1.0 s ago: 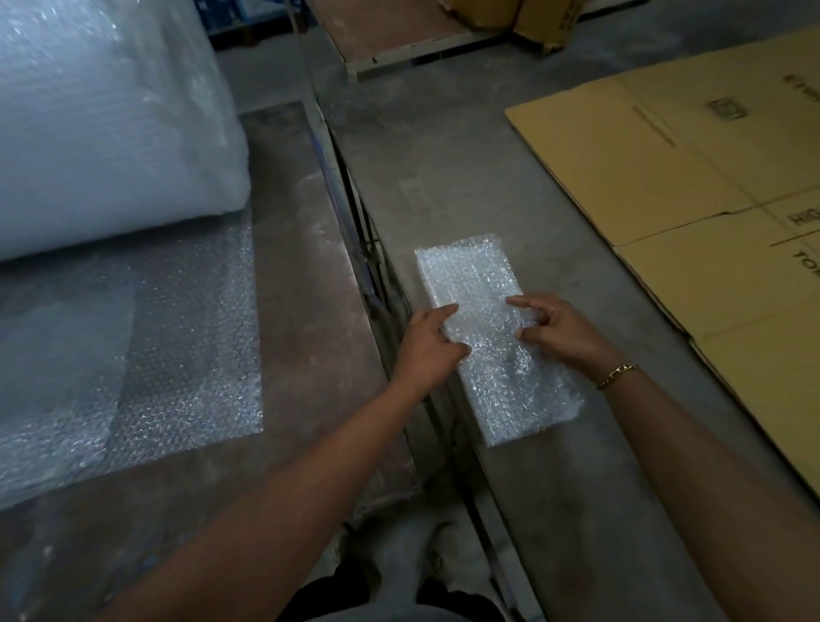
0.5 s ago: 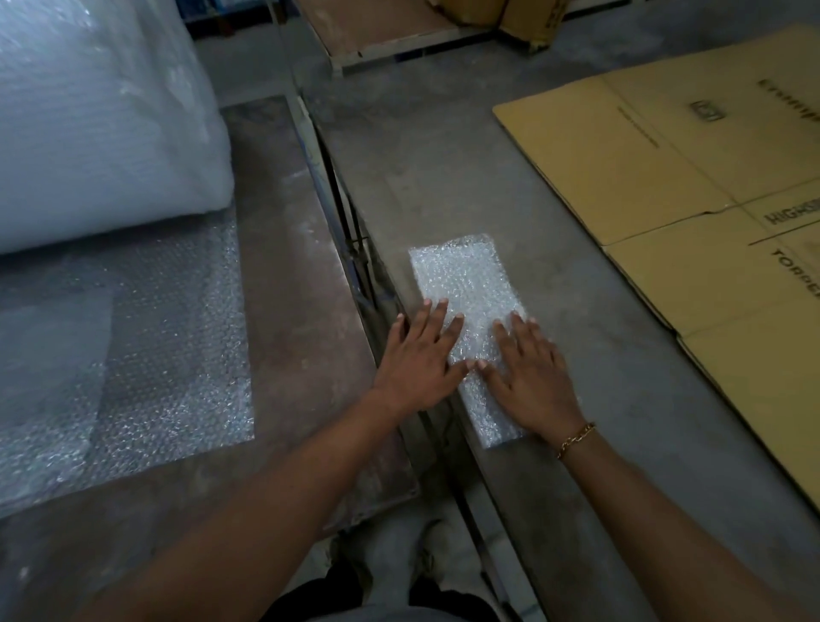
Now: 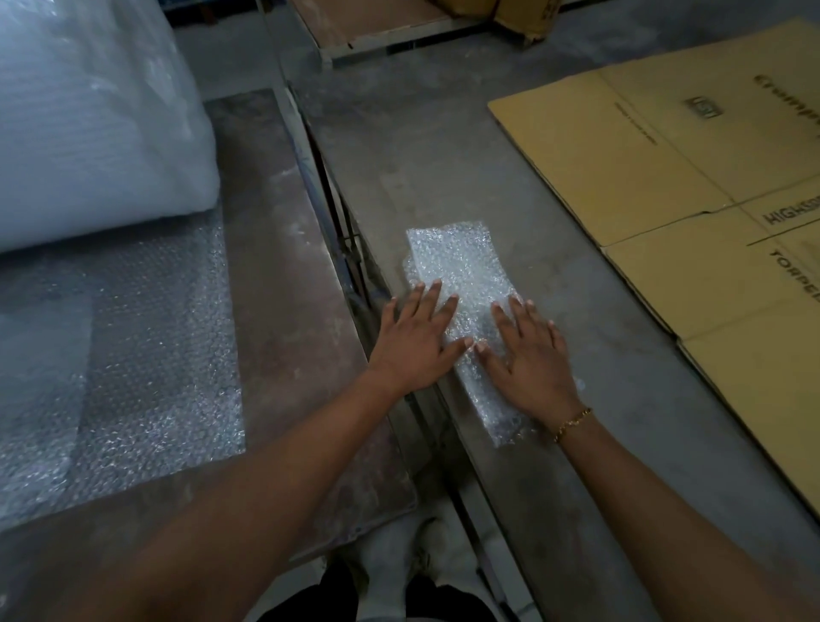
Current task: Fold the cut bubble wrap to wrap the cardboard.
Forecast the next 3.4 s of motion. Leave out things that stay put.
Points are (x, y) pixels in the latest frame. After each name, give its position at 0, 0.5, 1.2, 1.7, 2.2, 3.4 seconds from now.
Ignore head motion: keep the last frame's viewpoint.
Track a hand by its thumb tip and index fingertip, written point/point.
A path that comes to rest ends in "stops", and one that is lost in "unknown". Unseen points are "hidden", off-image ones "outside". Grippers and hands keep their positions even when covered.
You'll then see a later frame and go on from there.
folded bubble wrap packet: (482, 333) (491, 320) (494, 333) (496, 341) (485, 304) (457, 299)
left hand: (468, 333)/(453, 288) (439, 298)/(428, 277) (428, 283)/(422, 272) (427, 281)/(425, 264) (402, 252)/(414, 235) (395, 297)/(377, 247)
right hand: (482, 342)/(499, 303) (487, 409)/(487, 392) (487, 428)/(489, 409) (498, 315)/(517, 289) (490, 276)/(498, 248) (443, 318)/(463, 265)

